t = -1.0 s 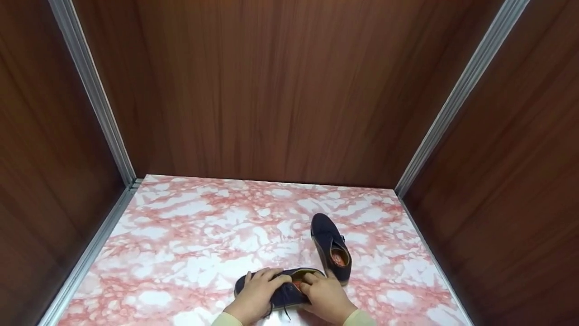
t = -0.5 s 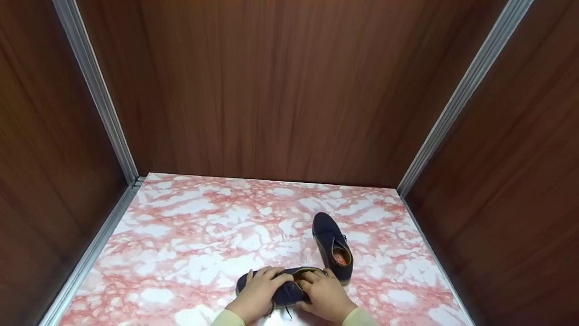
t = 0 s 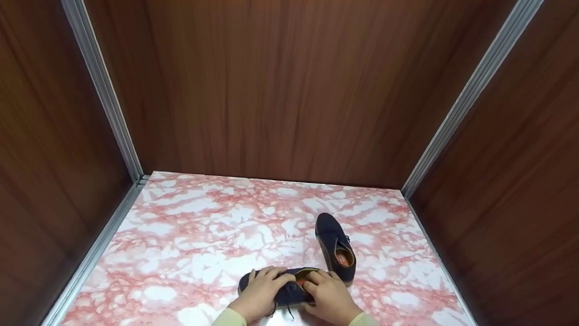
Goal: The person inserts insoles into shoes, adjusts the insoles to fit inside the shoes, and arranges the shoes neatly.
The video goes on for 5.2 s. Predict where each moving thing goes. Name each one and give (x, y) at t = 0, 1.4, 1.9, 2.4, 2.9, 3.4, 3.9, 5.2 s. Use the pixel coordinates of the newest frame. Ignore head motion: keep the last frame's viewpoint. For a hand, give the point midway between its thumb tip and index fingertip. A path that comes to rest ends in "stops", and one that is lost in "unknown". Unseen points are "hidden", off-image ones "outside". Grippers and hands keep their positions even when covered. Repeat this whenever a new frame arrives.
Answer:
orange insole with red label: (301, 283) (309, 285) (308, 285) (306, 283) (306, 282) (304, 281) (301, 283) (289, 288)
left hand: (288, 286) (290, 285) (290, 285) (293, 287) (292, 283) (291, 276) (293, 270) (289, 272)
right hand: (306, 292) (311, 275) (313, 280) (304, 280) (303, 280) (303, 278) (300, 277) (292, 278)

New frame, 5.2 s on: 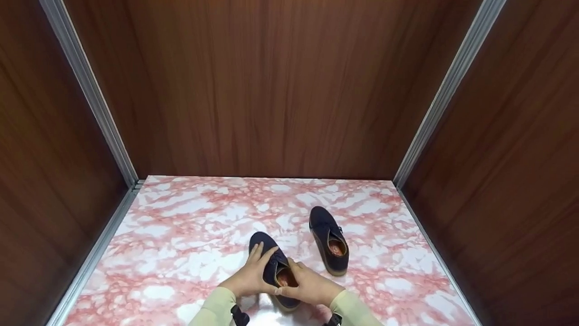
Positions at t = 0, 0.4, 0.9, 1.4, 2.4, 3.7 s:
navy blue lace-up shoe: (329, 240) (329, 240) (329, 240) (327, 238) (325, 247) (305, 263)
orange insole with red label: (284, 280) (275, 285) stops
right hand: (286, 270) (282, 266) (318, 228) (331, 233) (330, 243) (307, 257)

